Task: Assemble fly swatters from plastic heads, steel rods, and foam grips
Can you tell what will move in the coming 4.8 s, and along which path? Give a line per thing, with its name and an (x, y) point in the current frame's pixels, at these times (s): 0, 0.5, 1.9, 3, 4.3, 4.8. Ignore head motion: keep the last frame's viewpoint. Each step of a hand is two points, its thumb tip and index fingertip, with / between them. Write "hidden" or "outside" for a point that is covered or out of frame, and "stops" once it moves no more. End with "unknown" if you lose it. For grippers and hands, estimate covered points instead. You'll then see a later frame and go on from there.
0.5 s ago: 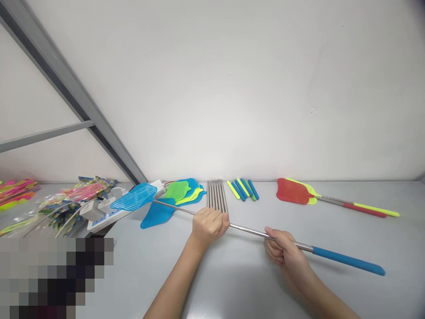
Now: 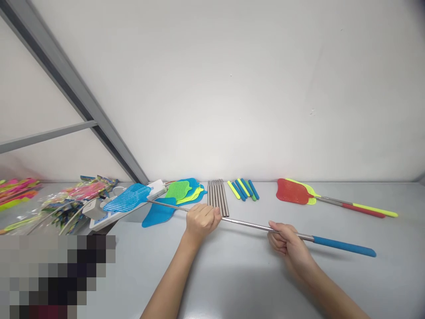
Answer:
blue fly swatter with telescopic steel rod and blue grip: (239, 222) (236, 220) (234, 218) (214, 221) (219, 218) (222, 217)
left hand: (216, 208)/(212, 223) (210, 206)/(206, 221) (206, 204)/(202, 219) (251, 227)/(235, 229) (241, 223)/(227, 225) (239, 222)/(224, 225)
right hand: (270, 223)/(289, 241) (273, 220)/(292, 237) (276, 219)/(296, 235) (290, 210)/(298, 230) (296, 208)/(304, 226) (297, 209)/(305, 225)

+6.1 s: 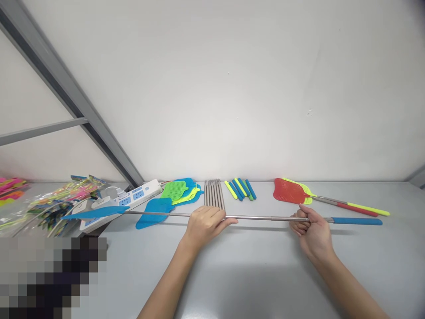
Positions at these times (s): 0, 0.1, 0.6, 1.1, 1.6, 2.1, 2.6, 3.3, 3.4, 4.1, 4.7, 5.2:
blue fly swatter with telescopic steel rod and blue grip: (223, 216) (222, 216) (230, 219) (246, 224) (271, 220) (303, 211) (315, 212) (329, 225) (330, 226) (336, 226) (340, 221) (339, 221)
left hand: (233, 221)/(218, 224) (233, 221)/(218, 224) (239, 223)/(225, 225) (246, 229)/(233, 229) (241, 222)/(237, 219) (233, 215)/(232, 214) (231, 213)/(230, 218) (241, 223)/(245, 222) (237, 220)/(240, 218) (218, 201)/(213, 185) (213, 199)/(206, 190) (218, 201)/(208, 195)
right hand: (300, 205)/(309, 223) (301, 206)/(309, 224) (306, 205)/(308, 225) (276, 212)/(272, 224) (278, 210)/(272, 215) (317, 197)/(316, 208) (320, 198)/(320, 207) (278, 209)/(273, 220) (280, 208)/(275, 219) (286, 205)/(288, 222) (288, 205)/(297, 223) (287, 207)/(296, 223)

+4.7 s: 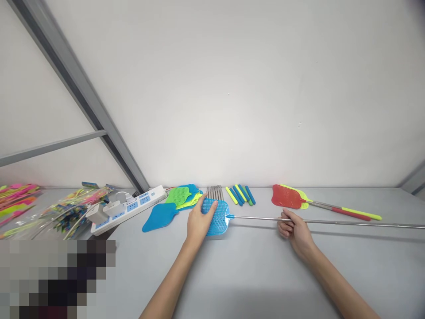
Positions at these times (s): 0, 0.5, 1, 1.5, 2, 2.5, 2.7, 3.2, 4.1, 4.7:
blue fly swatter with telescopic steel rod and blue grip: (329, 222) (328, 222) (327, 223) (328, 226) (330, 227) (331, 229) (331, 229) (334, 231) (334, 224) (332, 221)
left hand: (215, 203)/(208, 195) (219, 205)/(210, 200) (219, 206)/(210, 200) (222, 207)/(213, 202) (223, 208)/(213, 203) (225, 210)/(215, 204) (226, 210)/(216, 204) (228, 211)/(218, 205) (229, 210)/(222, 203) (226, 209)/(221, 201)
right hand: (284, 208)/(292, 225) (283, 210)/(291, 225) (282, 211)/(289, 227) (279, 213)/(285, 229) (277, 213)/(284, 230) (275, 215)/(282, 232) (275, 215)/(281, 232) (273, 216)/(279, 234) (275, 212)/(282, 229) (282, 210)/(284, 226)

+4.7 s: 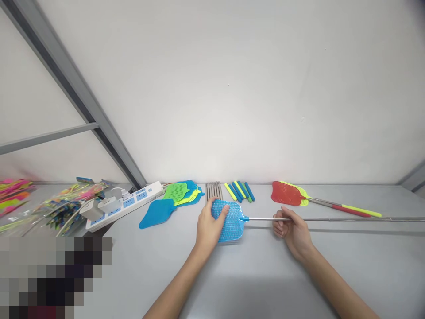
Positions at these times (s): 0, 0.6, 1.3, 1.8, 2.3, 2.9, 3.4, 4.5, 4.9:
left hand: (226, 206)/(220, 198) (225, 205)/(220, 201) (231, 214)/(222, 208) (234, 216)/(225, 209) (238, 219)/(227, 210) (237, 217)/(227, 207) (237, 217)/(227, 208) (238, 218)/(228, 209) (232, 210)/(223, 204)
right hand: (283, 207)/(285, 224) (280, 207)/(285, 229) (276, 210)/(282, 234) (274, 212)/(278, 235) (270, 213)/(274, 238) (268, 213)/(270, 239) (269, 213)/(273, 238) (266, 216)/(270, 241) (275, 210)/(282, 228)

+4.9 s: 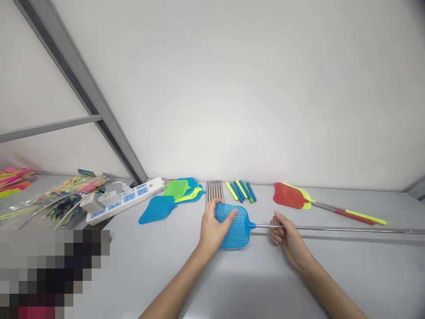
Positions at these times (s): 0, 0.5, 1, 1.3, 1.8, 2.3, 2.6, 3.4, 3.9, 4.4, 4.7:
blue fly swatter with telescopic steel rod and blue grip: (335, 229) (331, 221) (324, 220) (324, 222) (324, 221) (325, 221) (324, 221) (324, 225) (326, 233) stops
left hand: (233, 210)/(224, 203) (224, 205)/(217, 199) (220, 203)/(214, 200) (219, 204)/(213, 202) (221, 205)/(215, 202) (221, 206)/(215, 203) (222, 207)/(216, 204) (223, 205)/(217, 203) (227, 209)/(219, 206) (231, 212)/(224, 209) (228, 210)/(221, 206)
right hand: (277, 212)/(284, 231) (305, 206)/(305, 227) (287, 210)/(288, 226) (284, 210)/(282, 227) (283, 211)/(280, 226) (282, 212)/(281, 233) (283, 213)/(284, 234) (304, 211)/(306, 224) (305, 219)/(307, 231) (298, 219)/(299, 233) (295, 215)/(294, 230)

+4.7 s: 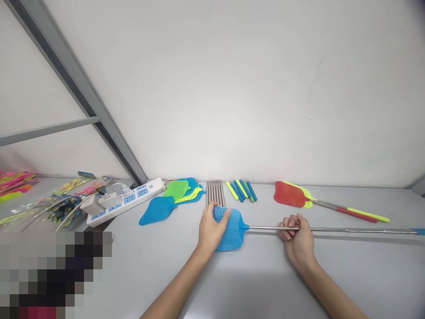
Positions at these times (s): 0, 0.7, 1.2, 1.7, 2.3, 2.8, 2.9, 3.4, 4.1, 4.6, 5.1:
blue fly swatter with telescopic steel rod and blue grip: (327, 229) (328, 228) (325, 224) stops
right hand: (297, 214)/(296, 229) (292, 212)/(289, 225) (288, 209)/(282, 220) (288, 207)/(281, 215) (285, 208)/(281, 217) (286, 209)/(282, 217) (286, 209)/(282, 217) (285, 209)/(282, 216) (286, 210)/(282, 217) (287, 209)/(284, 216) (289, 209)/(286, 216)

